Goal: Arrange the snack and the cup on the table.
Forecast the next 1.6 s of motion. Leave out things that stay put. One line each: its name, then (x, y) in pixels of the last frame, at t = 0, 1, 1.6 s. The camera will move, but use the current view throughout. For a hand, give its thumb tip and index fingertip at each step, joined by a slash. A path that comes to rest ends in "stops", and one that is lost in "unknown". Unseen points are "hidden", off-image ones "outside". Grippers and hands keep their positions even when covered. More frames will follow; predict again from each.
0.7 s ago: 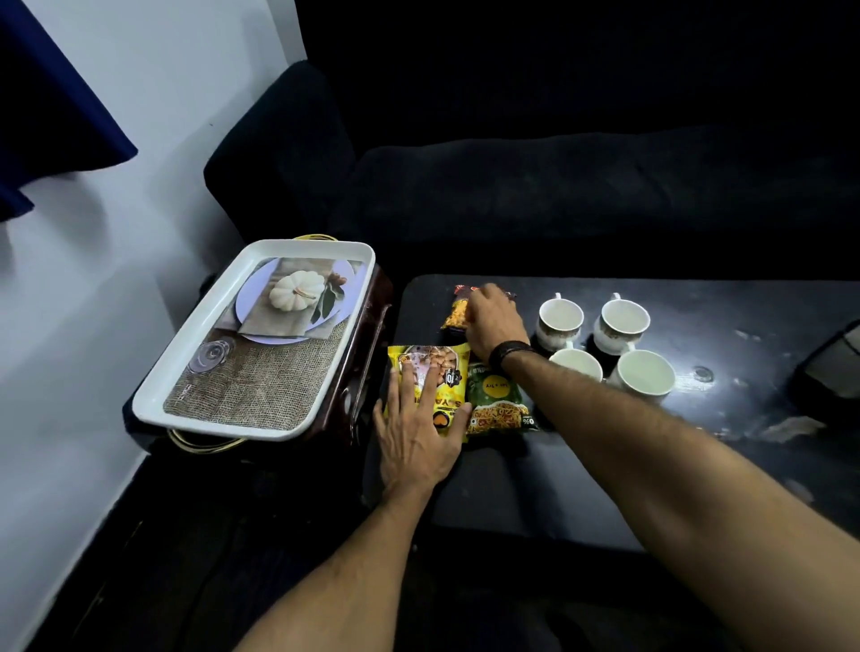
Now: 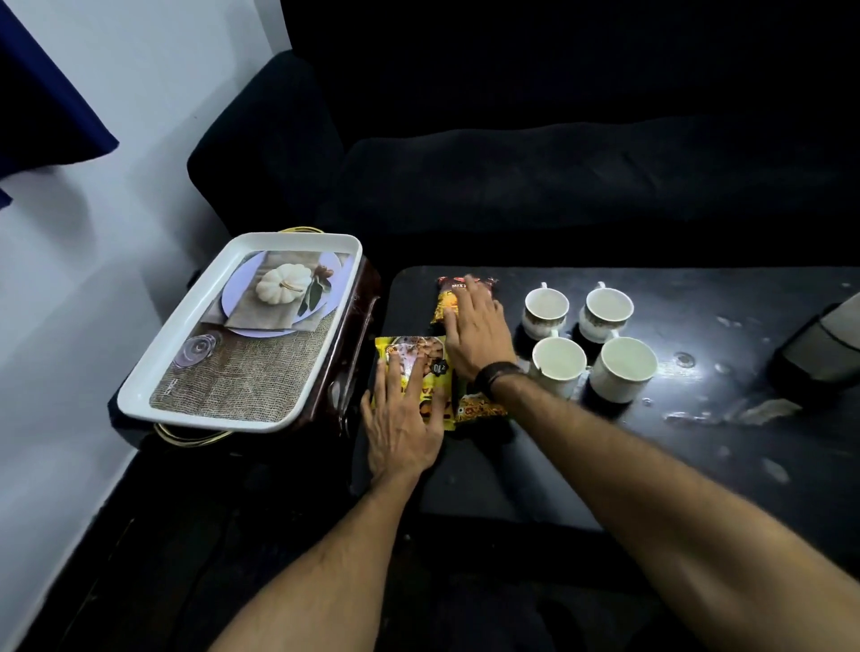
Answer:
right hand: (450, 310)/(456, 290) (463, 388)/(480, 350) (463, 392)/(478, 351)

